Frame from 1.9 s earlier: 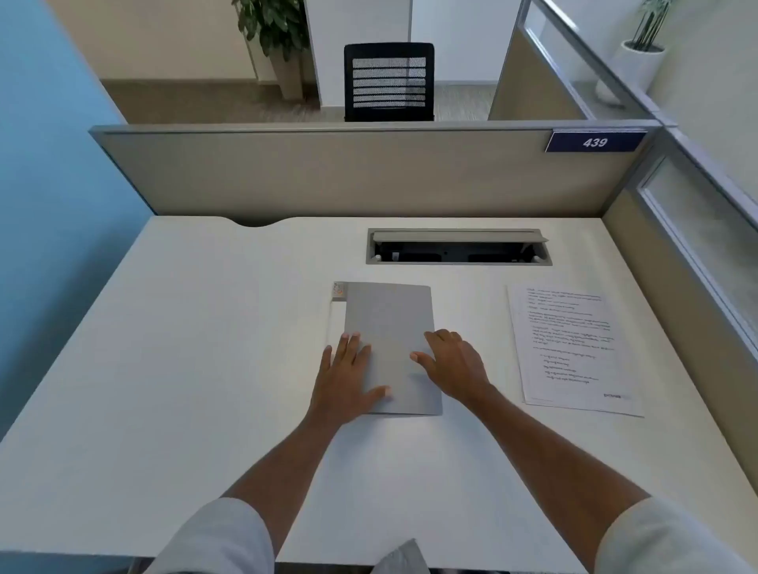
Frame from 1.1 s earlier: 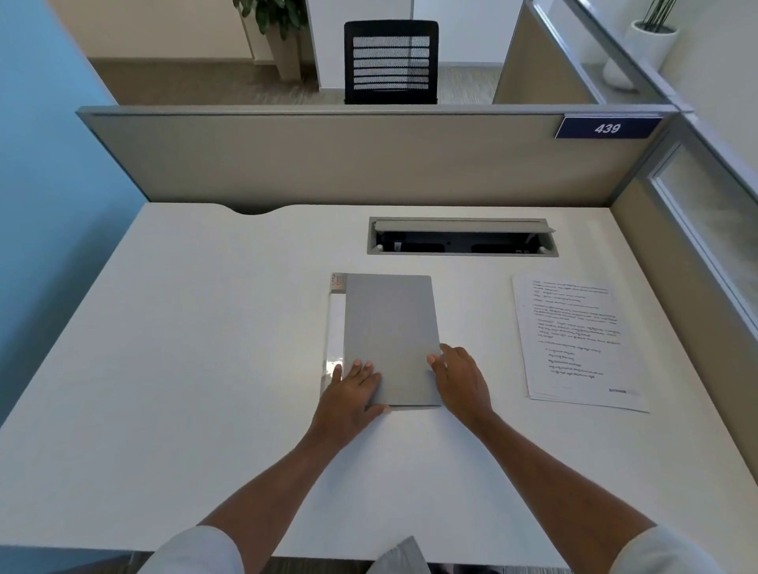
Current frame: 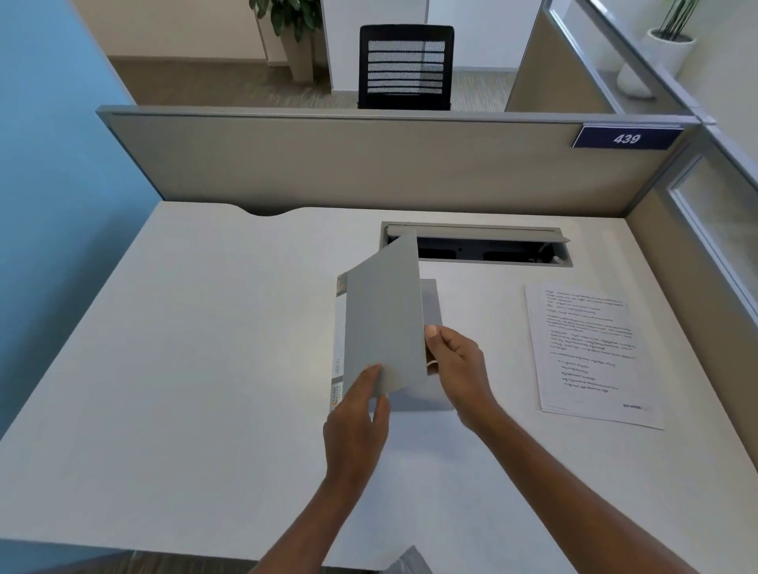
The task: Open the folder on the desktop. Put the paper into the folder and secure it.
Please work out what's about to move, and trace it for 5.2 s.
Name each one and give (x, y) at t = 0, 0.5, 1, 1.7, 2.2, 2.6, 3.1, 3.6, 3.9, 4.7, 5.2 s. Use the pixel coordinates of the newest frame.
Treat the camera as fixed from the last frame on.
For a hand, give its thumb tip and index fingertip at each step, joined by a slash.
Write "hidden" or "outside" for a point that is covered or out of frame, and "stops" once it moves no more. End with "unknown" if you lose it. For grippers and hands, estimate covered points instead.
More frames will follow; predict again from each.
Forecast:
gray folder with metal clip: (384, 331) (347, 340) (329, 343) (327, 344) (330, 344) stops
left hand: (390, 398)/(375, 368) (303, 388)/(303, 377) (248, 393)/(248, 392) (279, 390)/(241, 369) (347, 381)/(328, 343) stops
right hand: (435, 330)/(416, 338) (378, 392)/(383, 358) (379, 391)/(384, 356) (379, 391)/(385, 357) (377, 394)/(384, 357) (339, 352)/(356, 345) (339, 354)/(356, 345) (341, 352)/(355, 344) (343, 342)/(342, 346) (343, 296)/(347, 302) (360, 300)/(365, 306)

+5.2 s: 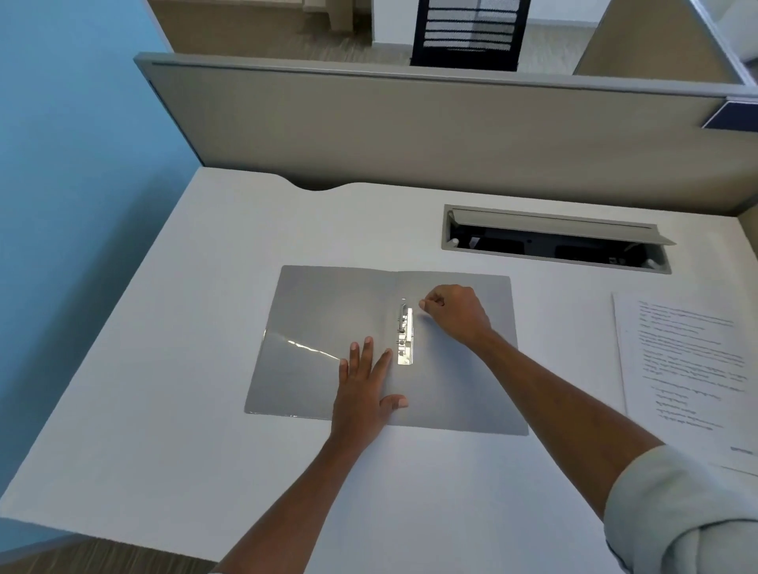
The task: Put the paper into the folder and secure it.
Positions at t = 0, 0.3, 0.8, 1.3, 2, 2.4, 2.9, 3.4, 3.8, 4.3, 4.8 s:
left hand: (404, 392)/(387, 347) (408, 376)/(403, 342) (545, 375)/(544, 338) (654, 398)/(668, 366) (665, 427)/(670, 387) stops
right hand: (425, 300)/(429, 306) (473, 316)/(477, 326) (594, 343)/(593, 354) (715, 383)/(721, 407) (723, 423)/(747, 411) (710, 427)/outside (697, 422)/outside (722, 423)/outside (743, 423)/outside outside/(756, 400) (746, 406)/(744, 399)

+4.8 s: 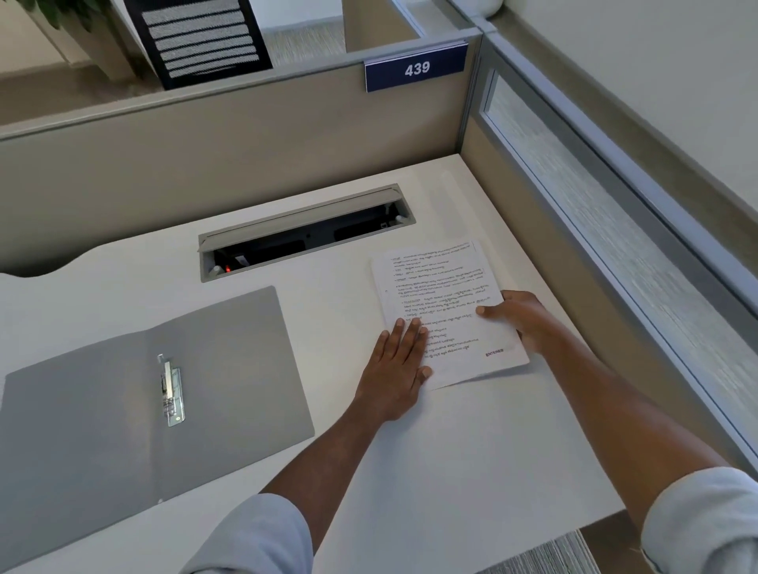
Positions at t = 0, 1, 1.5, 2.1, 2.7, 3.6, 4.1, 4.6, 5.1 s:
stack of handwritten white paper: (445, 314) (364, 332) (283, 360) (259, 369) (248, 368) (241, 372) stops
left hand: (425, 366)/(419, 328) (302, 364)/(290, 345) (213, 398)/(199, 378) (177, 416)/(175, 401) (147, 431)/(147, 399) (153, 429)/(154, 399) (146, 433)/(149, 406) (153, 453)/(167, 426) (156, 456)/(168, 435)
right hand: (479, 317)/(481, 310) (392, 338)/(391, 322) (300, 366)/(297, 352) (278, 377)/(278, 355) (265, 376)/(267, 354) (257, 374)/(261, 354) (262, 388)/(278, 361) (291, 448)/(288, 381) (301, 442)/(296, 376)

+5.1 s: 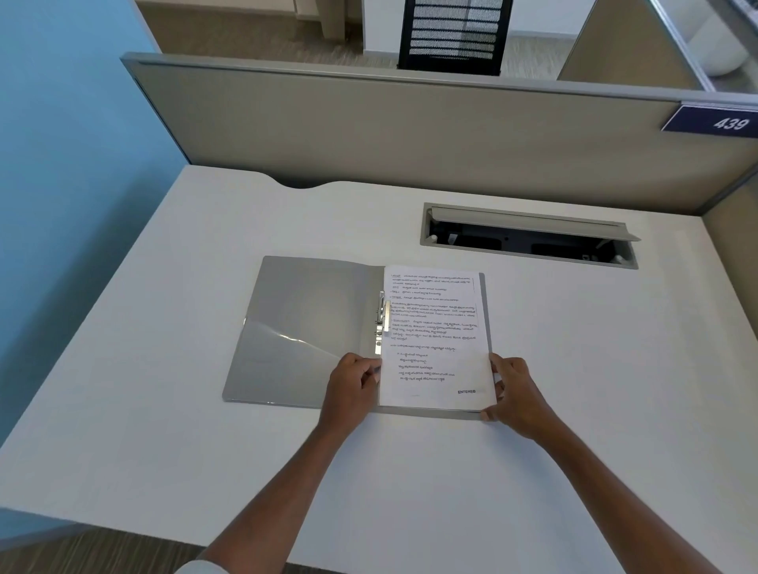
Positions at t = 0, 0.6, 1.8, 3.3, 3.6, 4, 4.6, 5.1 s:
left hand: (369, 373)/(379, 360) (368, 374)/(379, 362) (368, 375)/(376, 362) (377, 269)/(396, 252) (375, 266)/(392, 262) stops
right hand: (483, 421)/(488, 362) (476, 421)/(484, 368) (484, 425)/(483, 390) (413, 442)/(414, 420) (410, 447)/(412, 422) (409, 443)/(411, 422) (411, 441)/(410, 421) (422, 448)/(411, 421)

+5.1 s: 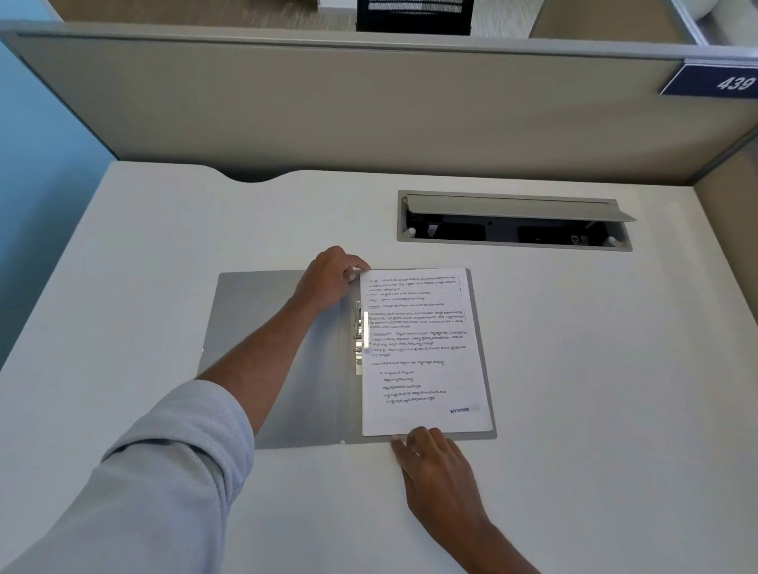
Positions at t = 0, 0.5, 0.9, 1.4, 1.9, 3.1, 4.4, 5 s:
left hand: (347, 274)/(363, 270) (349, 274)/(365, 268) (346, 275)/(365, 269) (342, 277)/(365, 270) (350, 274)/(366, 271) (347, 273)/(366, 268) (350, 409)/(348, 381) (354, 412)/(348, 377)
right hand: (417, 480)/(402, 450) (414, 483)/(401, 455) (414, 482)/(399, 455) (416, 488)/(399, 455) (414, 490)/(399, 464) (489, 294)/(476, 295) (509, 411)/(502, 402) (513, 412)/(501, 405)

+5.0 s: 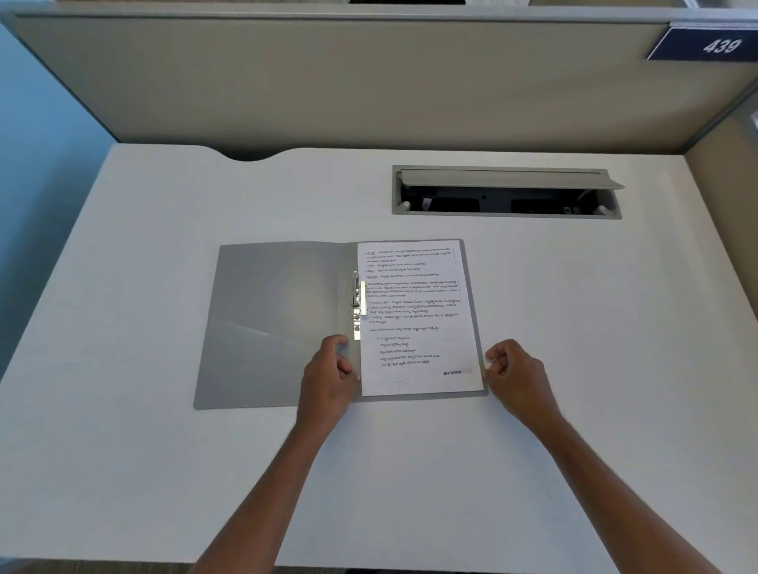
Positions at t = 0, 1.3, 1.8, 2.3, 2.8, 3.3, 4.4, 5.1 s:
left hand: (353, 373)/(346, 341) (342, 353)/(333, 323) (347, 346)/(333, 314) (388, 392)/(352, 332) (388, 389)/(353, 332) (385, 388)/(350, 334) (383, 383)/(351, 332) (344, 352)/(338, 321)
right hand: (503, 370)/(492, 364) (427, 313)/(423, 304) (380, 258)/(376, 251) (411, 247)/(396, 238) (406, 251)/(390, 240) (405, 249)/(388, 240) (378, 248)/(360, 239) (349, 275)/(351, 279)

